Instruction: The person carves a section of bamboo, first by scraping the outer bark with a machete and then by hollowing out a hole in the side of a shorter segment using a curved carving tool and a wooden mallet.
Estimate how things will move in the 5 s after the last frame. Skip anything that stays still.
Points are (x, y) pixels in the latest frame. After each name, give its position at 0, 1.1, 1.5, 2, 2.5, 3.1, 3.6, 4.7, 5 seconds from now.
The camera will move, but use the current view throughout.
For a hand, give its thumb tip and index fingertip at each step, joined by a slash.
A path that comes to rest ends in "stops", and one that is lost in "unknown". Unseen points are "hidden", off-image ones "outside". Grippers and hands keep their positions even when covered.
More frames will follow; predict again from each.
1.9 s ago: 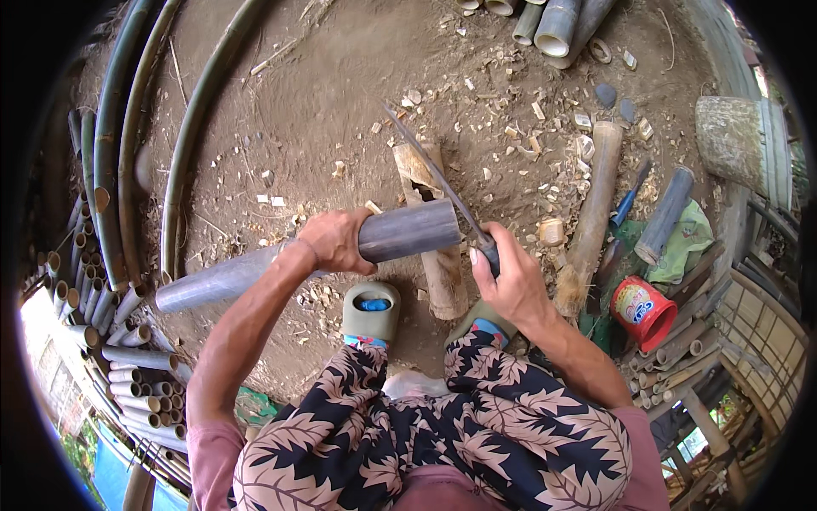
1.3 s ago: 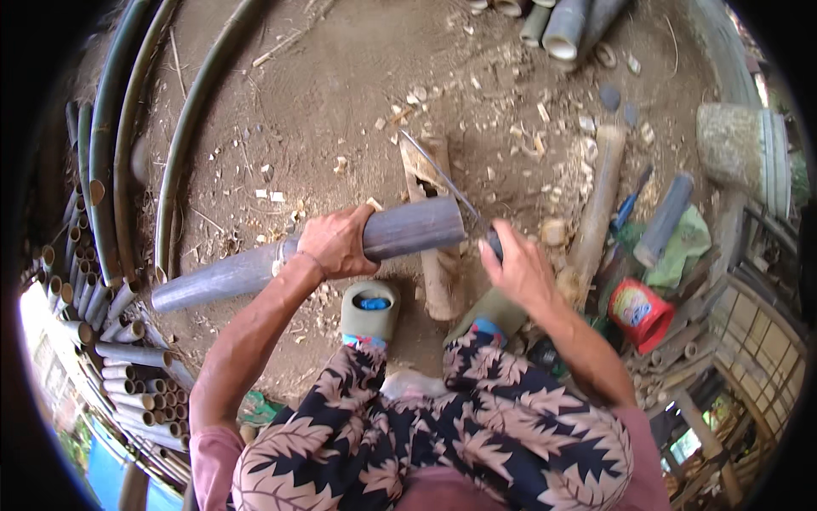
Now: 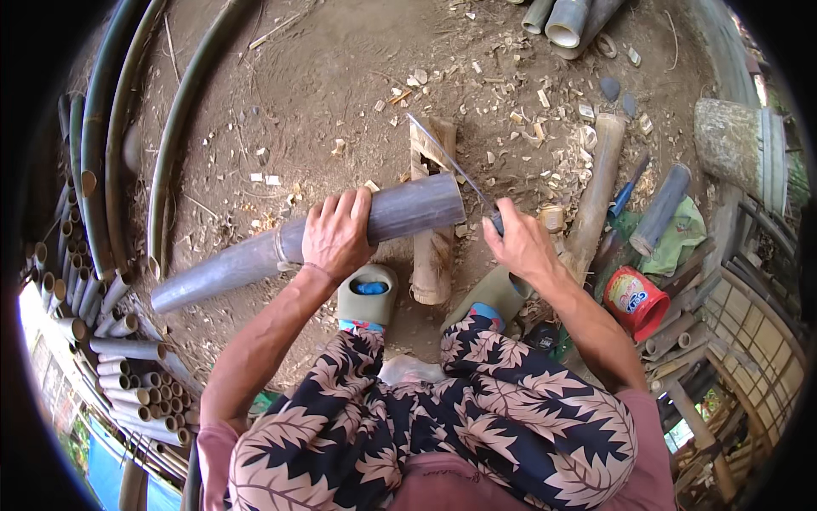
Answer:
long dark bamboo tube: (309, 240) (310, 268) (314, 264) (316, 266) (315, 266) (316, 267) (295, 264) (299, 220) (304, 237)
machete: (460, 174) (473, 202) (447, 204) (440, 182) (452, 202) (484, 249) (501, 193) (530, 214) (504, 212)
left hand: (363, 235)/(364, 197) (371, 283)/(373, 227) (373, 279)/(369, 226) (371, 274)/(364, 230) (371, 268)/(367, 223) (374, 262)/(367, 219) (360, 275)/(377, 216) (358, 231)/(378, 192) (344, 252)/(366, 207)
right hand: (483, 221)/(496, 214) (491, 264)/(503, 243) (477, 264)/(490, 242) (471, 264)/(484, 242) (473, 253)/(488, 239) (479, 253)/(493, 234) (511, 253)/(519, 243) (522, 272)/(523, 264) (508, 280)/(517, 262)

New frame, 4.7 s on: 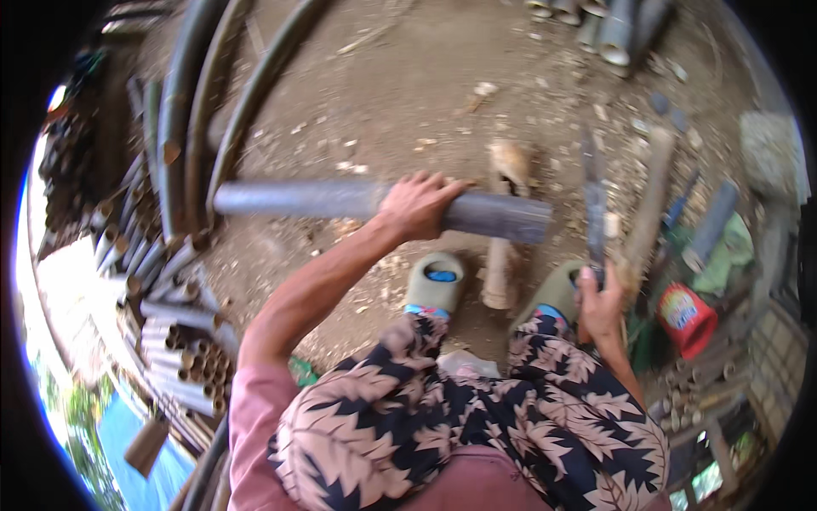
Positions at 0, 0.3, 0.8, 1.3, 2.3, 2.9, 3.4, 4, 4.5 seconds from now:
long dark bamboo tube: (386, 204) (389, 220) (389, 215) (388, 219) stops
machete: (595, 217) (572, 212) (527, 194) (530, 172) (527, 171) (523, 200) (517, 185) (523, 195) (524, 167)
left hand: (439, 221)/(460, 187) (424, 239)/(448, 200) (425, 246)/(433, 205) (426, 245)/(434, 206) (427, 237)/(435, 201) (430, 245)/(438, 198) (434, 245)/(445, 203) (432, 235)/(444, 195) (431, 230)/(442, 198)
right hand: (586, 270)/(586, 264) (573, 275)/(582, 260) (543, 253)/(556, 238) (539, 253)/(555, 238) (543, 252)/(557, 234) (543, 250)/(555, 242) (538, 246)/(552, 235) (540, 242)/(553, 233) (539, 251)/(554, 234)

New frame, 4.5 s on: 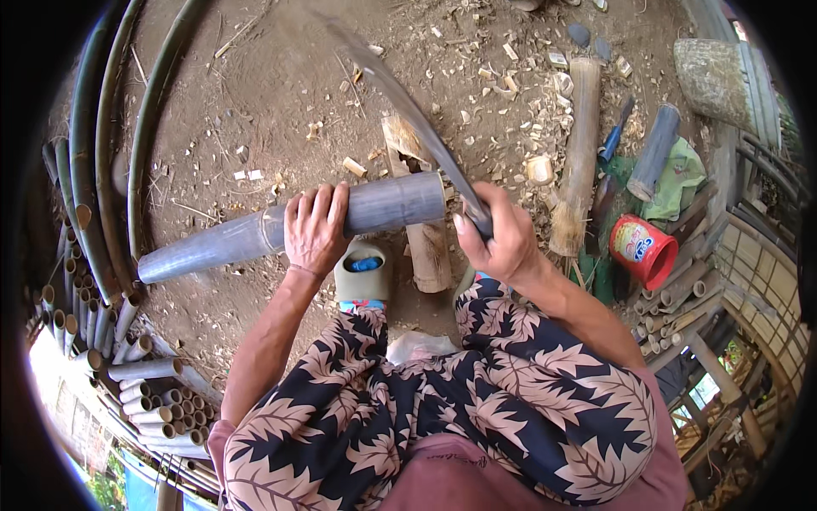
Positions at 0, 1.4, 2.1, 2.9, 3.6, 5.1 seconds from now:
long dark bamboo tube: (292, 226) (290, 223) (288, 220) (292, 219) (282, 218) (335, 286)
machete: (421, 128) (432, 158) (440, 157) (469, 206) (531, 155) (509, 122)
left hand: (342, 218)/(343, 182) (347, 219)/(340, 178) (350, 221)/(339, 176) (350, 227)/(342, 181) (281, 246)/(263, 182) unknown
right hand: (458, 219)/(472, 195) (461, 204)/(474, 189) (468, 204)/(483, 196) (461, 206)/(477, 190) (531, 215)/(538, 208) (533, 235)/(555, 208)

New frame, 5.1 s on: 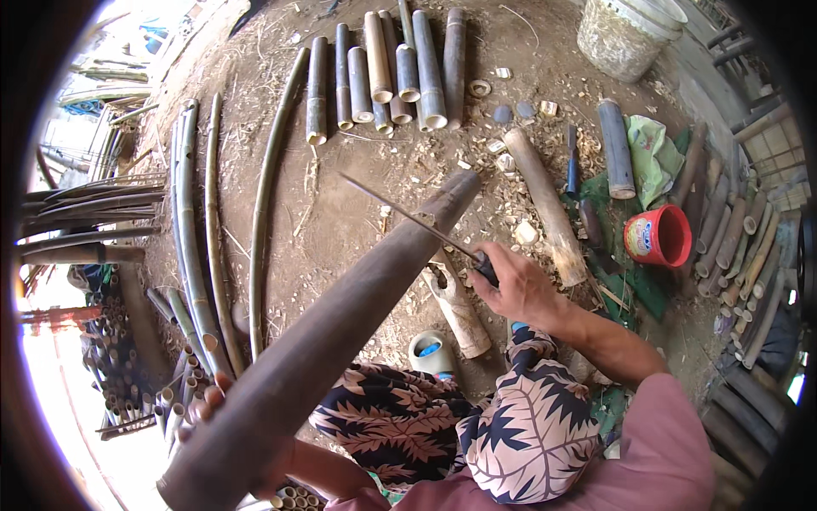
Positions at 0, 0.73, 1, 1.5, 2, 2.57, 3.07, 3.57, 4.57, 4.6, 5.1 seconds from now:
long dark bamboo tube: (351, 307) (383, 297) (389, 291) (400, 283) (402, 288) (361, 280) (285, 200) (435, 187) (461, 236) stops
machete: (424, 226) (473, 234) (423, 244) (471, 206) (372, 274) (504, 198) (590, 242) (595, 254) (449, 261) (446, 283) (452, 230)
left hand: (238, 497)/(178, 427) (275, 506)/(206, 446) (275, 499)/(205, 438) (285, 488)/(210, 431) (298, 475)/(218, 422) (352, 332)/(327, 291) (190, 246)/(204, 202) (438, 231)/(413, 194) (439, 335)/(444, 327) stops
right hand: (472, 275)/(482, 253) (476, 248)/(486, 238) (467, 275)/(477, 262) (499, 249)/(510, 242) (464, 273)/(471, 253) (518, 235)/(526, 234) (581, 266)/(583, 276) (587, 281)/(585, 289) (476, 277)/(499, 264) (475, 288)/(497, 273) (477, 254)/(501, 250)

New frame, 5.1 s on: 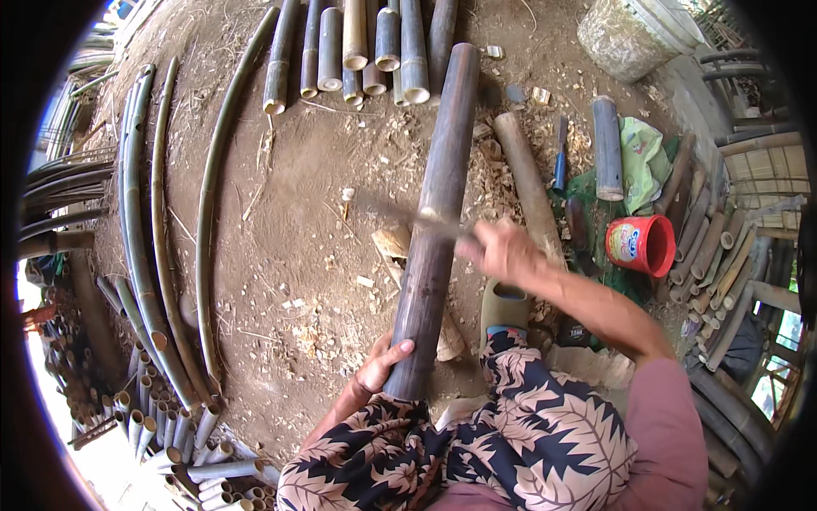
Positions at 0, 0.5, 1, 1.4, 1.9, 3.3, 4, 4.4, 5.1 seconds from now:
machete: (428, 224) (435, 202) (446, 189) (423, 266) (418, 284) (441, 243) (418, 268) (441, 193) (423, 280)
left hand: (409, 342)/(418, 332) (396, 339)/(427, 341) (388, 330)/(428, 338) (392, 338)/(427, 340) (391, 331)/(429, 338) (388, 324)/(430, 334) stops
right hand: (457, 254)/(482, 248) (457, 245)/(482, 241) (460, 236)/(485, 235) (460, 254)/(485, 245) (461, 267)/(484, 253) (464, 249)/(483, 246) (457, 278)/(474, 260) (458, 247)/(481, 242) (458, 258)/(480, 249)

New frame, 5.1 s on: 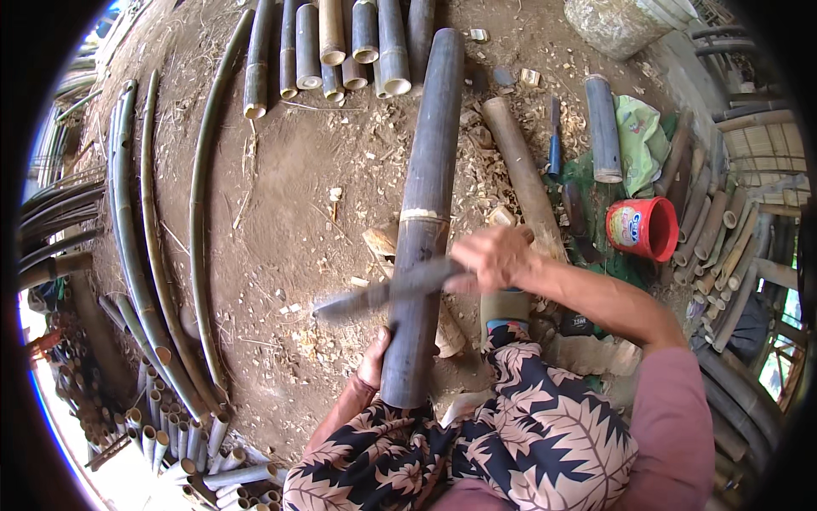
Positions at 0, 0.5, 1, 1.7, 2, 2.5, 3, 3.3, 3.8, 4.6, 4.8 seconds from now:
long dark bamboo tube: (425, 220) (422, 220) (422, 220) (422, 218) (415, 222) (426, 237) (381, 204) (279, 210) (160, 252) (361, 256) (422, 260)
machete: (415, 281) (414, 284) (414, 284) (420, 194) (456, 109) (541, 148) (549, 176) stops
short tan bamboo segment with a hole: (383, 249) (383, 249) (383, 249) (383, 249) (383, 249) (383, 249) (383, 249) (383, 249) (412, 290) (390, 205) (390, 205)
left hand: (377, 326)/(420, 327) (378, 320)/(426, 325) (369, 320)/(417, 326) (373, 320)/(409, 323) (393, 343)/(389, 329) (417, 326)/(378, 284) (415, 300)/(381, 246) (321, 317)/(277, 239) (189, 289)/(170, 253) (370, 223)/(369, 226) (445, 252)/(398, 255)
right hand: (451, 255)/(473, 243) (453, 260)/(474, 246) (455, 267)/(477, 250) (448, 233)/(481, 229) (486, 141)/(506, 170) (552, 181)/(568, 153) (360, 242)/(363, 179) (303, 197)/(273, 163) (414, 319)/(425, 269) (556, 386)/(558, 378) (555, 402)/(557, 396)

